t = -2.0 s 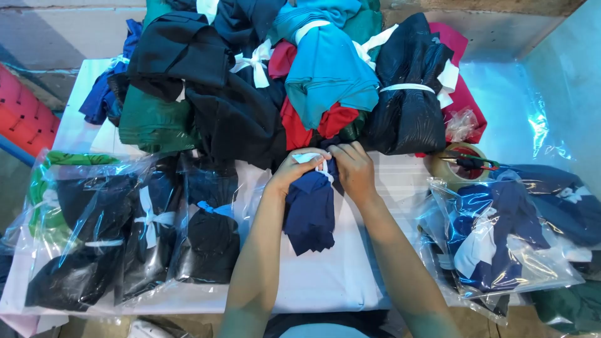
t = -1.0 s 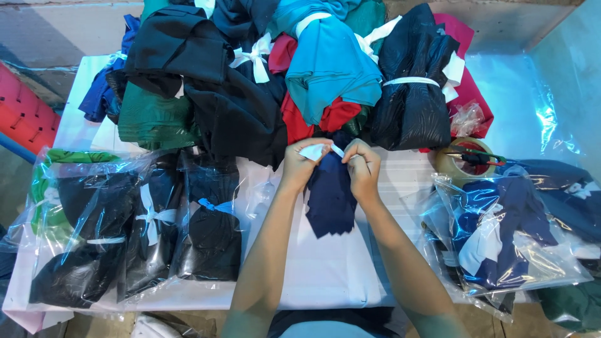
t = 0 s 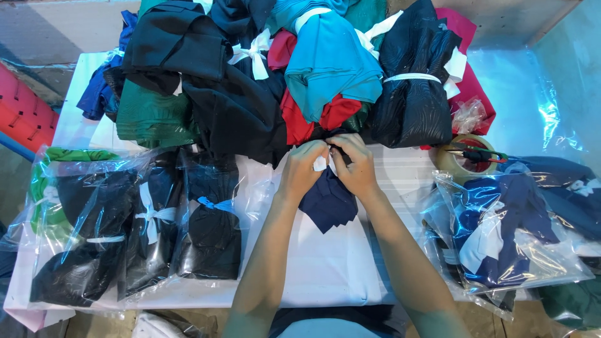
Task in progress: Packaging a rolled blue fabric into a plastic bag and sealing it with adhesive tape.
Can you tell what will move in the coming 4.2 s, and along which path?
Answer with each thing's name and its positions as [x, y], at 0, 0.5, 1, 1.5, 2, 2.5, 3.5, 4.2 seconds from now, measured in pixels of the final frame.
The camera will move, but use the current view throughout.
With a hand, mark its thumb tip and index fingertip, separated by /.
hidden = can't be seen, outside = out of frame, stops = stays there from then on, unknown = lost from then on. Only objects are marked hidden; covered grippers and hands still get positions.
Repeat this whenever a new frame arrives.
left hand: [327, 147]/[326, 158] [325, 140]/[321, 158] [334, 146]/[324, 162] [327, 148]/[321, 150] [319, 141]/[312, 155] [307, 135]/[302, 151] [332, 152]/[329, 157] [329, 157]/[325, 145]
right hand: [335, 144]/[326, 139] [338, 140]/[326, 135] [340, 151]/[332, 149] [341, 149]/[337, 149] [340, 153]/[339, 152] [345, 154]/[343, 156] [342, 149]/[340, 150] [353, 140]/[351, 138]

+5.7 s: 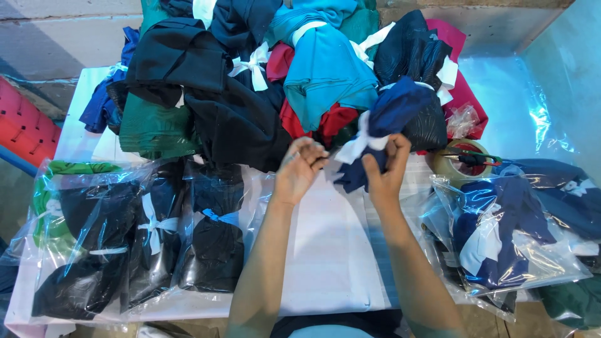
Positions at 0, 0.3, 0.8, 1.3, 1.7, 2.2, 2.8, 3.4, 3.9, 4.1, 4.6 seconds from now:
navy blue fabric roll tied with white strip: [380, 133] [316, 178] [329, 188] [333, 193] [332, 184] [325, 190] [318, 185] [324, 170] [327, 176] [325, 178] [345, 188]
left hand: [297, 154]/[309, 140] [312, 142]/[328, 136] [312, 148]/[313, 139] [294, 140]/[306, 162] [287, 140]/[299, 151] [305, 149]/[313, 146] [295, 148]/[303, 144] [314, 152]/[310, 134] [327, 153]/[323, 138] [315, 149]/[318, 140] [313, 152]/[326, 151]
right hand: [366, 154]/[389, 139] [336, 161]/[334, 155] [338, 159]/[336, 149] [348, 148]/[360, 159] [366, 148]/[374, 150] [349, 145]/[348, 145] [334, 163]/[329, 152] [345, 154]/[342, 164] [344, 153]/[342, 157] [342, 151]/[345, 155] [346, 148]/[337, 143]

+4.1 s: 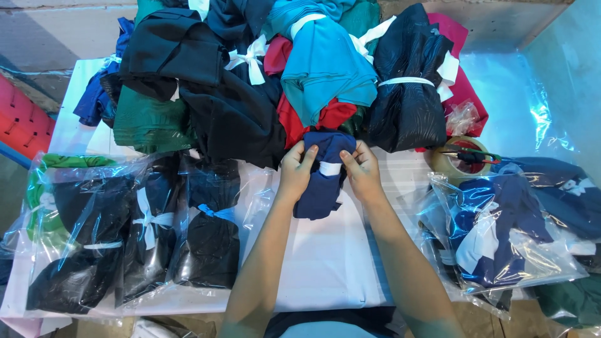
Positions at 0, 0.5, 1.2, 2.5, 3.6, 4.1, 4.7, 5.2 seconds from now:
navy blue fabric roll tied with white strip: [324, 175] [344, 185] [332, 189] stops
clear plastic bag: hidden hidden hidden hidden [511, 98] [508, 16] [339, 66] [370, 98]
left hand: [314, 145]/[317, 136] [312, 149]/[325, 148] [337, 158]/[339, 157] [390, 172]/[383, 177] [389, 174]/[384, 178] [381, 167]/[388, 155] [276, 157]/[323, 126] [320, 151]/[322, 140]
right hand: [342, 148]/[344, 152] [345, 144]/[336, 140] [341, 154]/[343, 146] [483, 139]/[483, 137] [506, 120]/[506, 122] [513, 62]/[518, 36] [411, 132]/[400, 100] [404, 118]/[398, 109]

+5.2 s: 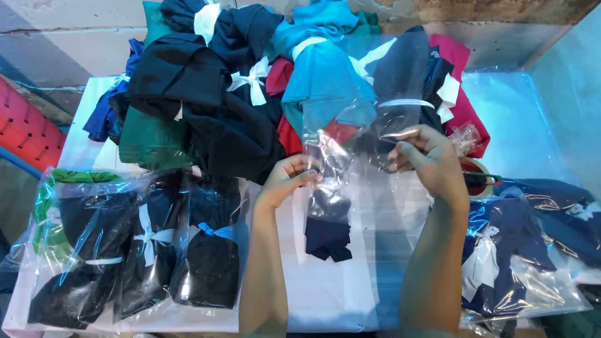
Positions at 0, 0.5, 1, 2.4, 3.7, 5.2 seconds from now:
clear plastic bag: [366, 122] [383, 118] [404, 120] [364, 132] [262, 211] [285, 215]
left hand: [317, 173]/[319, 162] [307, 155]/[312, 156] [305, 162]/[315, 150] [313, 163]/[318, 158] [345, 191]/[333, 178] [377, 226]/[380, 222]
right hand: [400, 143]/[394, 134] [405, 154]/[402, 147] [454, 126]/[456, 122] [454, 137]/[454, 137] [347, 184]/[343, 189] [373, 201]/[346, 187]

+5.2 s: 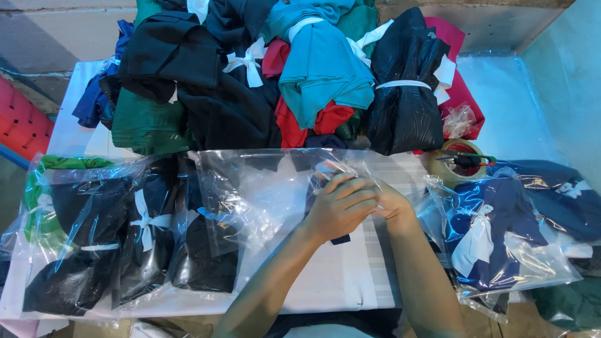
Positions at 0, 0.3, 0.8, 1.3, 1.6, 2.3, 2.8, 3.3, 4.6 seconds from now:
clear plastic bag: [286, 197] [288, 189] [293, 185] [289, 187] [297, 185] [310, 167] [309, 167] [288, 181] [304, 203]
left hand: [379, 205]/[381, 201] [381, 209]/[384, 204] [361, 184]/[353, 156] [367, 194]/[362, 164] [373, 196]/[370, 170] [210, 145]/[215, 142] [209, 141]/[211, 145] [354, 189]/[348, 167] [329, 180]/[305, 171]
right hand: [373, 182]/[346, 169] [390, 167]/[351, 160] [402, 167]/[334, 154] [398, 155]/[343, 139] [379, 165]/[349, 161] [388, 155]/[363, 144] [386, 155]/[360, 146] [368, 160]/[345, 152] [368, 175]/[381, 184]

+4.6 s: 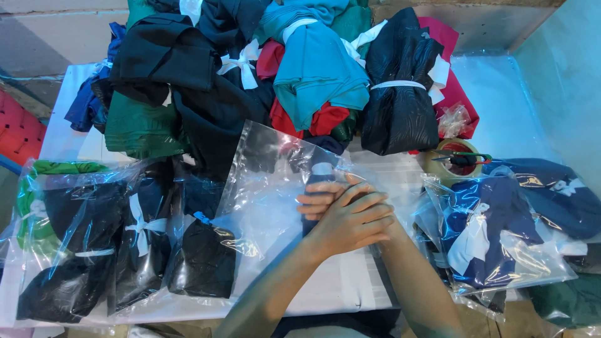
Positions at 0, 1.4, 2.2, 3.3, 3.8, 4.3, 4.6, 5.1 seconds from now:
navy blue fabric roll tied with white strip: [321, 183] [332, 192] [363, 199] [341, 179] [332, 205] [343, 194] [330, 176] [337, 163]
clear plastic bag: [300, 207] [219, 201] [241, 195] [327, 159] [331, 166] [342, 173] [325, 155] [345, 165]
left hand: [325, 183]/[301, 174] [291, 153]/[278, 142] [314, 173]/[307, 157] [348, 217]/[349, 203] [294, 158]/[267, 132] [323, 169]/[316, 152] [296, 156]/[295, 152] [281, 151]/[309, 162]
right hand: [364, 177]/[377, 186] [328, 175]/[337, 164] [372, 190]/[352, 167] [358, 179]/[355, 179] [341, 187]/[335, 175] [352, 177]/[346, 179] [356, 174]/[352, 177] [379, 190]/[376, 193]

